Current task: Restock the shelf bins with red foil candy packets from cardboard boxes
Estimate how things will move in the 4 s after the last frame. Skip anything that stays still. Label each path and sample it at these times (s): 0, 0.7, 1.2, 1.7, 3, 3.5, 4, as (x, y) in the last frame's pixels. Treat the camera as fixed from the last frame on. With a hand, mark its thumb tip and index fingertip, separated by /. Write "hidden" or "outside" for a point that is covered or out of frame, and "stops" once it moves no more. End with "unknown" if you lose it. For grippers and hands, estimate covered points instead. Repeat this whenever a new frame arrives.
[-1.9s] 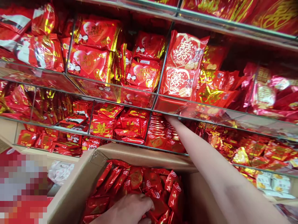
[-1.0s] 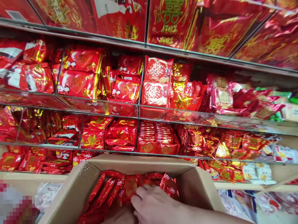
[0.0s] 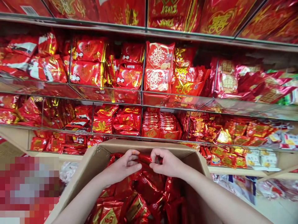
red foil candy packet: (145, 162) (144, 161) (143, 155) (140, 162) hidden hidden hidden
left hand: (141, 164)/(141, 155) (131, 171)/(140, 169) (137, 160)/(131, 143) (139, 165)/(134, 147) (143, 171)/(143, 173) unknown
right hand: (152, 164)/(155, 163) (157, 143)/(149, 149) (154, 153)/(154, 140) (147, 172)/(144, 155) (152, 103)/(153, 101) unknown

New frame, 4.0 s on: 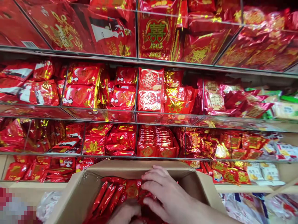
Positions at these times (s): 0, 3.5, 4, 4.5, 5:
red foil candy packet: hidden hidden (131, 204) (127, 189) (127, 190)
right hand: (147, 196)/(142, 187) (145, 215)/(143, 207) (136, 211)/(133, 191) (133, 197)/(134, 179) (137, 201)/(133, 192)

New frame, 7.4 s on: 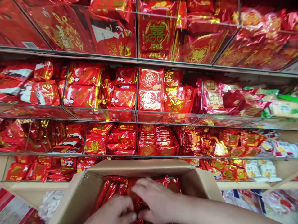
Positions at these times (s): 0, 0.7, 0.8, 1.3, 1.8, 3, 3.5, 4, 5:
red foil candy packet: hidden (129, 193) (132, 179) (129, 181) (134, 184) hidden hidden hidden hidden
left hand: (135, 210)/(133, 216) (101, 176)/(104, 182) (100, 173)/(106, 181) (123, 182)/(126, 170) (130, 190)/(132, 179) outside/(146, 223) unknown
right hand: outside/(133, 198) (142, 190)/(143, 179) (149, 189)/(147, 181) (145, 188)/(146, 162) (138, 192)/(140, 174) (152, 130)/(148, 121) (152, 157)/(149, 155) (145, 205)/(147, 204) (145, 190)/(144, 166)

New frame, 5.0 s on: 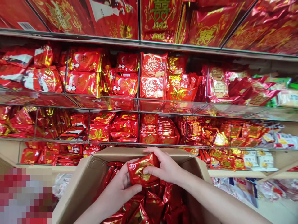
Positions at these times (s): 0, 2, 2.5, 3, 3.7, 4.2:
red foil candy packet: (143, 170) (149, 119) hidden hidden hidden hidden
red foil candy packet: hidden hidden hidden hidden (129, 172) (127, 166)
right hand: (144, 172)/(144, 152) (151, 121)/(157, 110) (148, 123)/(149, 112) (143, 146)/(139, 136) (147, 143)/(142, 137) (148, 141)/(143, 135)

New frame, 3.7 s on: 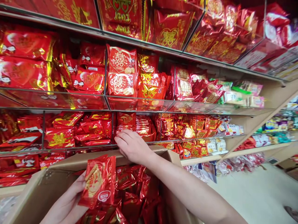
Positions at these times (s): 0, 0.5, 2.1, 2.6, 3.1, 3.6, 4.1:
red foil candy packet: (98, 181) (95, 174) (119, 155) (110, 167) (129, 126) (123, 122) hidden
red foil candy packet: hidden hidden hidden (94, 179) (97, 177) (98, 177) (100, 175)
left hand: (94, 181)/(94, 169) (87, 176)/(87, 158) unknown
right hand: (119, 145)/(115, 139) (120, 144)/(116, 138) (122, 156)/(120, 138) (113, 171)/(115, 143) (130, 125)/(132, 120) (127, 124)/(124, 114) (123, 126)/(124, 114)

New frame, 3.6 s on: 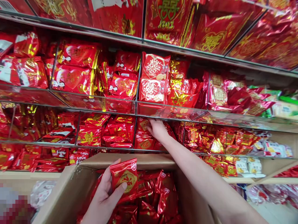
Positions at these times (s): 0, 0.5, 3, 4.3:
red foil candy packet: (125, 180) (127, 179) (144, 128) (144, 128)
right hand: (147, 127)/(145, 117) (144, 129)/(146, 117) (150, 127)/(149, 127) (141, 172)/(136, 164)

